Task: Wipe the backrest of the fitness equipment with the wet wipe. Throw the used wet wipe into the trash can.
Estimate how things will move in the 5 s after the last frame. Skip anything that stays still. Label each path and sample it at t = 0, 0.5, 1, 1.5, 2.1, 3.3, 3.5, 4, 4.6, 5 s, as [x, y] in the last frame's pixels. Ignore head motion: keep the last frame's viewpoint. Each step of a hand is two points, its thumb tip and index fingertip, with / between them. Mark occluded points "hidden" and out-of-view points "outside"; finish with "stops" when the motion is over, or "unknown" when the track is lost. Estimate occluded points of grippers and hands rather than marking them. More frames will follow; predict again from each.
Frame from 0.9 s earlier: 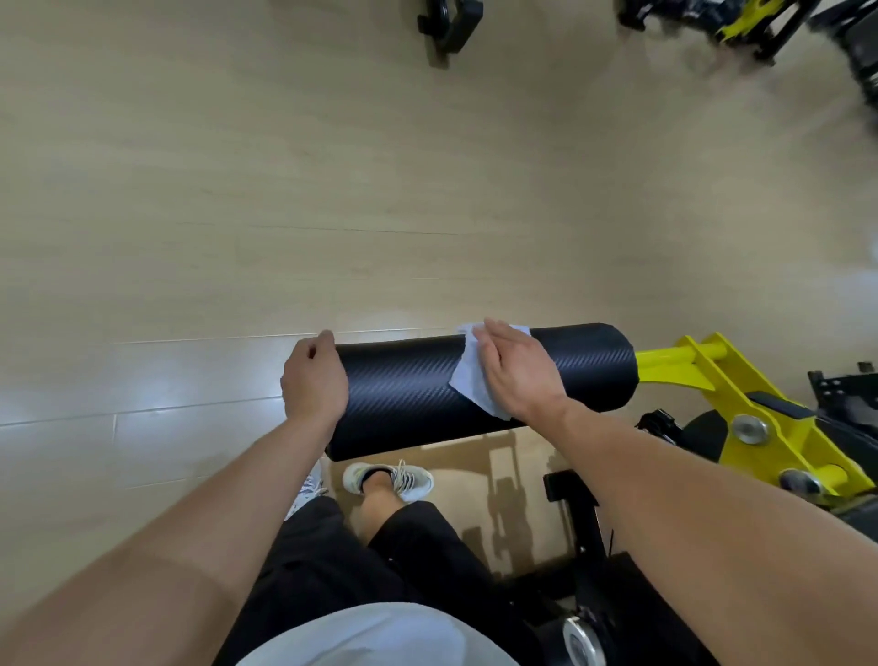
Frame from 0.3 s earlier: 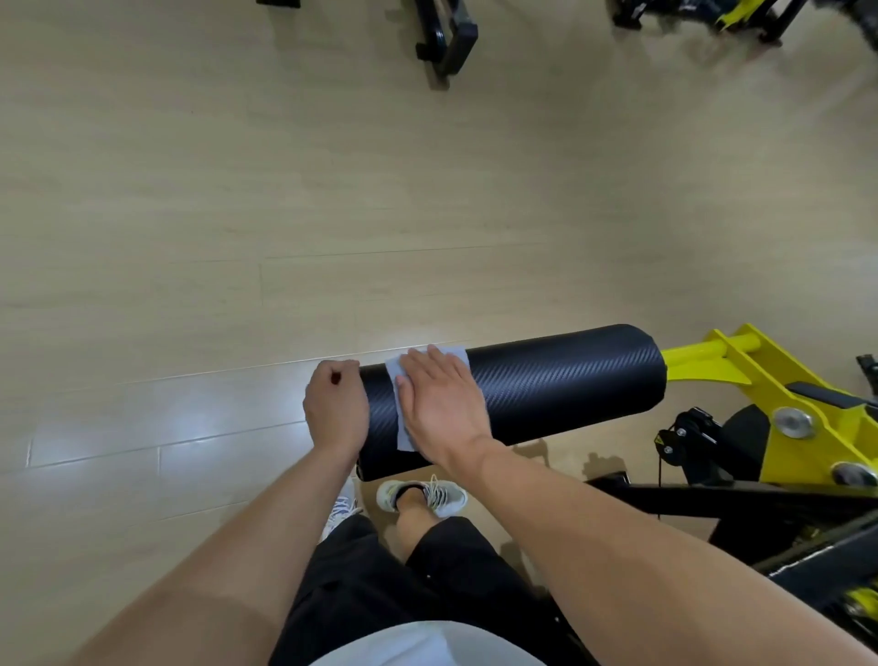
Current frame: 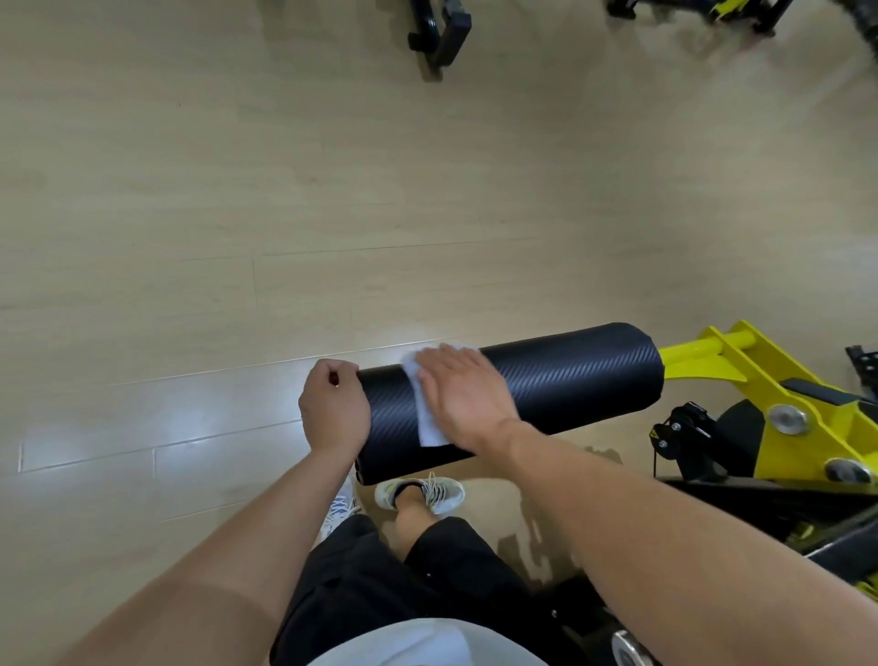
white wet wipe: [432, 395] [428, 386] [591, 343] [478, 371] [519, 352] outside outside outside hidden hidden
left hand: [338, 372]/[356, 369] [338, 374]/[354, 363] [341, 377]/[355, 363] [349, 339]/[366, 361] [375, 363]/[377, 380] outside outside outside unknown
right hand: [425, 367]/[417, 364] [419, 373]/[411, 359] [566, 332]/[563, 346] [478, 344]/[469, 365] [487, 348]/[500, 341] outside outside outside unknown

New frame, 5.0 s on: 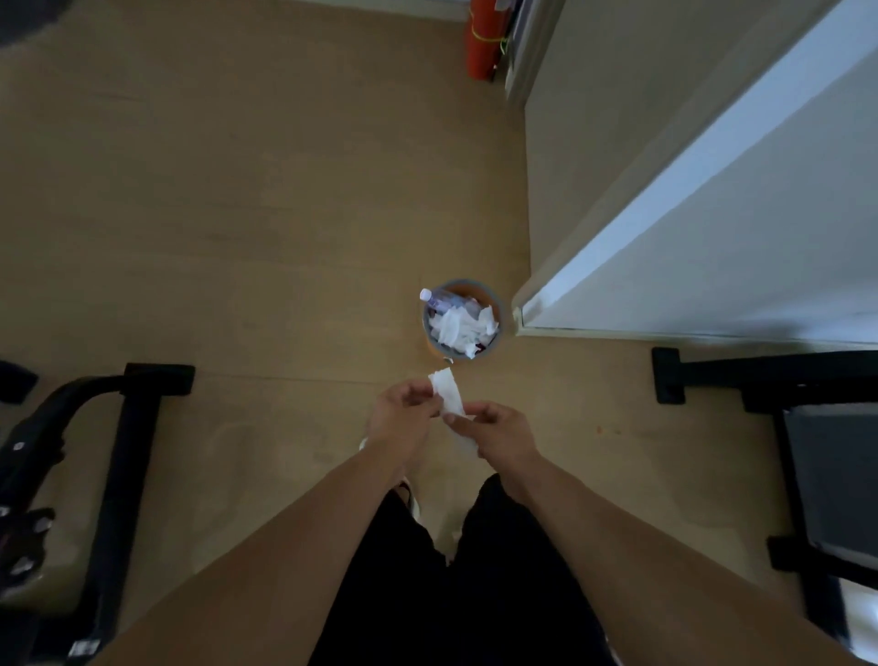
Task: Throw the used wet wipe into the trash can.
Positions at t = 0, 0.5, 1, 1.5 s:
white wet wipe: [450, 401] [470, 335] [460, 326] [466, 322]
left hand: [438, 405]/[438, 397] [441, 346]/[438, 336] [427, 343]/[426, 330] [417, 317]/[418, 310]
right hand: [443, 415]/[453, 411] [478, 343]/[478, 339] [453, 337]/[458, 332] [472, 317]/[467, 313]

